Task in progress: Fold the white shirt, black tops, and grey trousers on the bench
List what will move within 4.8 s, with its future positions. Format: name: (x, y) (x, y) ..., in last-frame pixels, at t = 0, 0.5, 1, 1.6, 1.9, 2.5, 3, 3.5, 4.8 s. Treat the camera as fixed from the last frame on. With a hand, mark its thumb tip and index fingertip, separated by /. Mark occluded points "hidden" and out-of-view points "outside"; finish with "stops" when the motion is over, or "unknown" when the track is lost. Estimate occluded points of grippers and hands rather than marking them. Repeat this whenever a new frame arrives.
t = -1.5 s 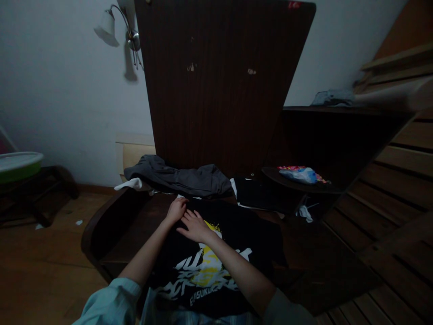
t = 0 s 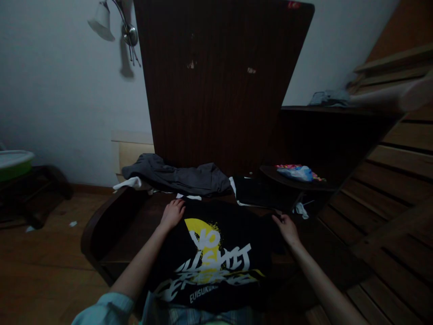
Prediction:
left hand: (184, 207)/(186, 203) (185, 208)/(187, 204) (210, 202)/(208, 205) (233, 209)/(231, 210) (229, 211)/(229, 212) (228, 210)/(234, 202) (229, 211)/(234, 206) (228, 211)/(234, 206) (237, 217)/(238, 211)
right hand: (274, 215)/(278, 219) (219, 230)/(219, 223) (255, 259)/(252, 248) (259, 259)/(253, 259) (250, 267)/(236, 251) (243, 265)/(235, 260) (239, 254)/(233, 256) (227, 252)/(224, 249) (239, 261)/(240, 239)

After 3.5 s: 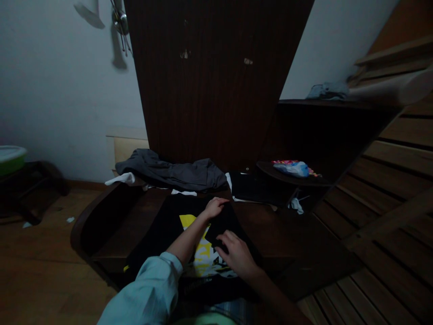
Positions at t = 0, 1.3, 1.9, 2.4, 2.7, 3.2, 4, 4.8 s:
left hand: (223, 207)/(229, 201) (231, 213)/(233, 206) (225, 209)/(228, 204) (212, 203)/(217, 201) (181, 203)/(183, 196) (181, 206)/(180, 198) (171, 198)/(172, 196) (174, 202)/(166, 202)
right hand: (220, 246)/(217, 243) (232, 255)/(234, 234) (231, 229)/(235, 231) (219, 207)/(216, 202) (215, 210)/(214, 202) (212, 206)/(219, 199) (213, 200)/(214, 192) (207, 210)/(207, 202)

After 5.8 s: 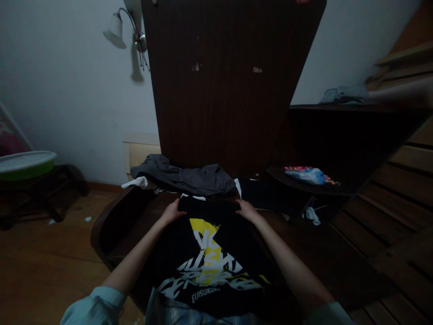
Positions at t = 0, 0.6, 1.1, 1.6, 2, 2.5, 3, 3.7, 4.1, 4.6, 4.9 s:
black T-shirt with yellow and white print: (208, 255) (210, 250) (214, 241) (214, 245) (213, 245) (213, 244) (213, 243) (221, 246) stops
left hand: (184, 213)/(183, 200) (181, 204)/(184, 194) (188, 191)/(191, 181) (185, 200)/(177, 198) (174, 217)/(166, 221) (161, 227)/(166, 220) (169, 221)/(172, 221) (202, 253)/(203, 240) (183, 264)/(183, 261) (212, 251)/(213, 241) (214, 248)/(208, 225)
right hand: (238, 213)/(234, 202) (241, 200)/(238, 197) (237, 188)/(236, 184) (197, 212)/(197, 211) (199, 214)/(194, 214) (198, 215)/(193, 215) (195, 215)/(193, 215) (194, 208)/(195, 207) (194, 209)/(195, 209) (200, 203)/(199, 205) (200, 189)/(200, 188)

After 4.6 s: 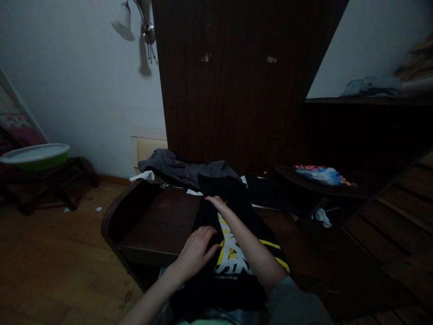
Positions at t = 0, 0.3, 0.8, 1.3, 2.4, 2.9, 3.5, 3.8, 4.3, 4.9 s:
left hand: (217, 248)/(218, 238) (219, 245)/(214, 222) (221, 248)/(220, 225) unknown
right hand: (205, 199)/(204, 201) (206, 186)/(206, 185) (212, 181)/(213, 180) (240, 177)/(239, 175) (241, 196)/(244, 195) (238, 194)/(242, 191) (226, 197)/(224, 193) (219, 197)/(219, 199) (245, 237)/(250, 234) (265, 247)/(263, 248)

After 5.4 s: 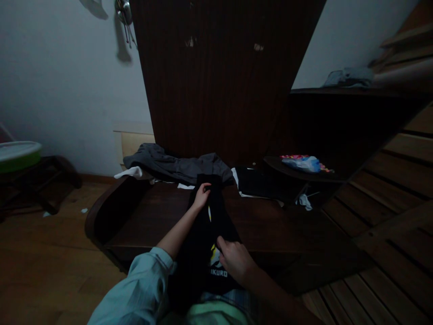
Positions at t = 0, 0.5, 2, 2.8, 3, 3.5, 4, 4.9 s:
black T-shirt with yellow and white print: (207, 239) (207, 238) (209, 243) (209, 245) (214, 233) (213, 191) (213, 199) (211, 199)
left hand: (210, 191)/(211, 185) (213, 196)/(215, 185) (206, 209)/(205, 199) (202, 201)/(201, 202) (205, 179)/(207, 179) (207, 167)/(205, 150) (199, 195)/(190, 194) (181, 210)/(178, 209)
right hand: (225, 254)/(219, 247) (225, 260)/(215, 254) (215, 193)/(217, 190) (215, 200)/(217, 200) (218, 177)/(221, 177) (211, 151)/(214, 144) (215, 167)/(217, 165) (208, 203)/(209, 204)

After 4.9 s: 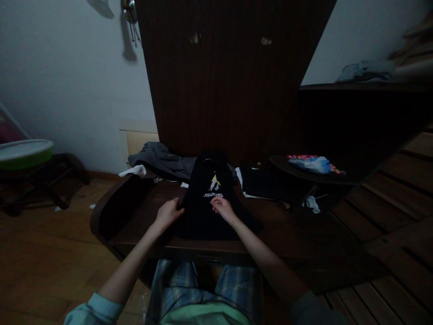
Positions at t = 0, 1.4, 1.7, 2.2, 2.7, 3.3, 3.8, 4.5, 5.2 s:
left hand: (184, 209)/(181, 208) (200, 239)/(199, 235) (197, 238)/(200, 234) (172, 215)/(177, 208) (162, 224)/(162, 213) (171, 222)/(179, 211) (175, 215)/(169, 211) (168, 210)/(168, 213) (159, 232)/(162, 213)
right hand: (211, 203)/(212, 204) (207, 204)/(209, 200) (207, 205)/(209, 200) (206, 198)/(209, 199) (203, 211)/(205, 207) (197, 195)/(196, 207) (184, 192)/(186, 194) (175, 228)/(169, 220) (176, 222)/(173, 217)

